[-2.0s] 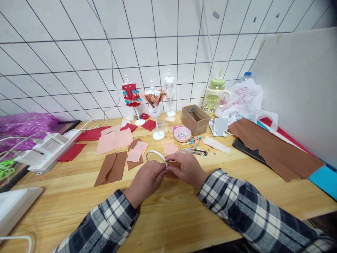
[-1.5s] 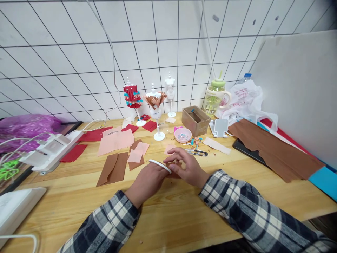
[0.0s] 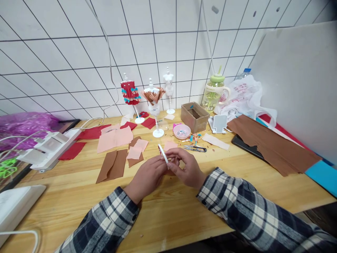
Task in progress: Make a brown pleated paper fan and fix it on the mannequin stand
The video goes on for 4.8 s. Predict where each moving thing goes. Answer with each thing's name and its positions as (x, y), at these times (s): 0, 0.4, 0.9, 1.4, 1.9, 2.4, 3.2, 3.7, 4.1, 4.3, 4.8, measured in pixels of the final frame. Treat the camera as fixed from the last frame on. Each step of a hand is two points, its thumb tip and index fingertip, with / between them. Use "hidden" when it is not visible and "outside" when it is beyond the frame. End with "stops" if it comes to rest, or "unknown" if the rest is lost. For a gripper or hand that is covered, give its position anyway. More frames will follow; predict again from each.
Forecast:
white tape roll: (164, 156) (162, 154) (164, 155) (168, 164) (166, 161) (166, 159) (160, 152) (157, 157) (156, 155) (156, 155) (154, 153)
left hand: (168, 169)/(175, 165) (167, 167)/(173, 162) (167, 169)/(174, 162) (167, 174)/(173, 173) (162, 168)/(159, 178) (157, 167)/(157, 177) (161, 161)/(164, 162) (165, 165)/(165, 164) (164, 164)/(164, 160) (165, 165)/(164, 162) (157, 160)/(157, 164)
right hand: (168, 165)/(165, 154) (166, 166)/(163, 153) (165, 169)/(163, 150) (171, 158)/(166, 155) (169, 161)/(164, 160) (173, 153)/(168, 147) (173, 154)/(172, 144) (168, 161)/(167, 155) (169, 159)/(168, 151) (168, 159)/(167, 155) (175, 153)/(174, 155)

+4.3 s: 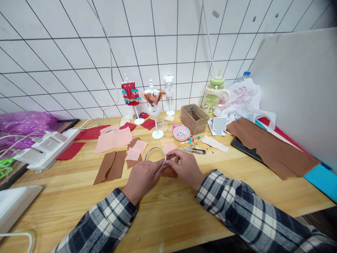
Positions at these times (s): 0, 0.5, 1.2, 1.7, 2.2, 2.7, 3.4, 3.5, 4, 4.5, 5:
white tape roll: (155, 157) (153, 155) (120, 150) stops
short white tape strip: hidden (167, 156) (163, 157) (164, 160) (164, 164) (170, 159) (170, 164) stops
left hand: (163, 167)/(163, 164) (156, 162)/(155, 166) (132, 152)/(125, 146) (157, 160)/(156, 162) (161, 163)/(159, 164) (169, 180)/(172, 176) (171, 185)/(174, 179) (171, 185)/(175, 177) (173, 189)/(173, 179) (174, 191)/(174, 180) (174, 191)/(174, 179)
right hand: (167, 161)/(166, 157) (174, 155)/(173, 157) (171, 157)/(173, 159) (170, 158)/(170, 155) (167, 164)/(165, 165) (174, 158)/(172, 159) (173, 162)/(172, 162) stops

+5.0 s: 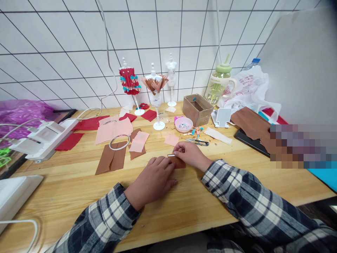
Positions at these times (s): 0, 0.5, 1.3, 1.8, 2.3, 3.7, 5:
small brown paper square: (178, 163) (178, 163) (179, 162) (178, 162) (179, 162) (175, 166) (169, 158)
left hand: (176, 181)/(176, 170) (177, 181)/(175, 169) (177, 182)/(175, 167) (177, 178)/(174, 157) (175, 171)/(175, 157) (168, 159)/(164, 154) (164, 154)/(163, 156)
right hand: (175, 154)/(174, 154) (176, 153)/(175, 154) (176, 152)/(176, 152) (178, 152)/(176, 151) (179, 151)/(178, 148) (173, 156)/(175, 153) (171, 151)/(172, 146)

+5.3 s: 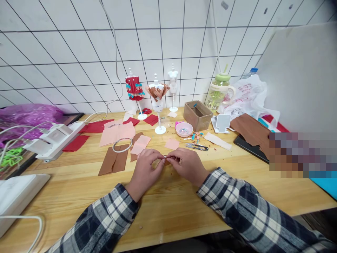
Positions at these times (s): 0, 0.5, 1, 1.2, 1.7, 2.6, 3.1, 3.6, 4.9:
small brown paper square: (167, 162) (168, 165) (168, 166) (167, 168) (166, 168) (167, 167) (168, 168) (168, 167) (163, 156)
left hand: (164, 160)/(164, 161) (165, 162)/(166, 163) (167, 159)/(167, 164) (166, 159)/(165, 164) (162, 161)/(163, 165) (163, 158)/(165, 162) (165, 161)/(165, 164) (166, 163)/(167, 166) (154, 152)/(155, 153)
right hand: (168, 160)/(167, 159) (169, 161)/(167, 161) (169, 160)/(168, 162) (168, 161)/(167, 163) (166, 163)/(165, 165) (169, 160)/(165, 158) (168, 161)/(168, 161) (169, 165)/(169, 164) (208, 126)/(208, 125)

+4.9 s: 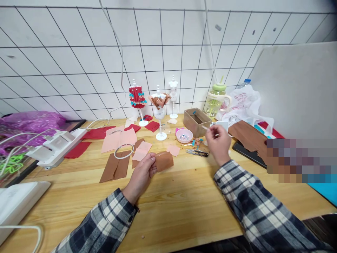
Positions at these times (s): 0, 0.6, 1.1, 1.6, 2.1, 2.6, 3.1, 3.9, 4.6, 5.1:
small brown paper square: (164, 162) (172, 172) (169, 169) (172, 166) (177, 169) (176, 170) (174, 172) (174, 172) (176, 173) (177, 172)
small pink paper square: (173, 150) (173, 150) (173, 150) (173, 150) (173, 150) (173, 150) (171, 153) (171, 157) (172, 160) (173, 160)
left hand: (157, 157)/(157, 159) (168, 166)/(166, 171) (164, 163)/(163, 167) (159, 160)/(160, 158) (175, 186)/(179, 177) (174, 186)/(177, 178) (162, 160)/(162, 157) (162, 160)/(161, 160) (172, 182)/(176, 179) (172, 184)/(176, 179)
right hand: (207, 132)/(207, 132) (207, 125)/(204, 122) (178, 148)/(172, 150) (173, 165)/(174, 154) (178, 162)/(178, 151) (181, 155)/(180, 153) (176, 151)/(176, 152) (175, 162)/(174, 155) (175, 164)/(180, 162) (176, 163)/(180, 163)

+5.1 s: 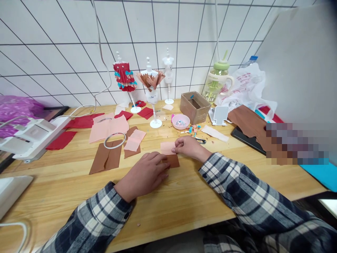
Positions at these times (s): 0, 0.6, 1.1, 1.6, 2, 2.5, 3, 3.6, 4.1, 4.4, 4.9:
small brown paper square: (172, 161) (172, 161) (172, 161) (173, 162) (173, 163) (173, 163) (163, 161) (166, 160) (156, 156) (157, 156) (156, 152)
small pink paper square: (168, 148) (169, 148) (169, 148) (169, 148) (170, 149) (170, 150) (163, 151) (160, 150) (147, 144) (146, 145) (141, 145)
black thread snips: (201, 141) (201, 141) (201, 141) (201, 141) (201, 141) (201, 141) (201, 141) (201, 141) (191, 139) (186, 144) (165, 151)
left hand: (167, 174)/(172, 168) (166, 176)/(171, 167) (167, 176)/(171, 167) (170, 179)/(171, 167) (170, 179)/(172, 156) (172, 179)/(171, 158) (162, 155)/(158, 152) (161, 156)/(166, 151) (154, 147)/(158, 142) (154, 149)/(155, 143) (153, 148)/(152, 143)
right hand: (172, 152)/(176, 151) (172, 151)/(176, 150) (173, 151)/(175, 150) (173, 151)/(174, 147) (173, 152)/(175, 141) (174, 149)/(179, 146) (168, 149)/(169, 148) (165, 152)/(164, 137) (193, 141)/(197, 138) (192, 146)/(191, 145) (164, 153)/(166, 158)

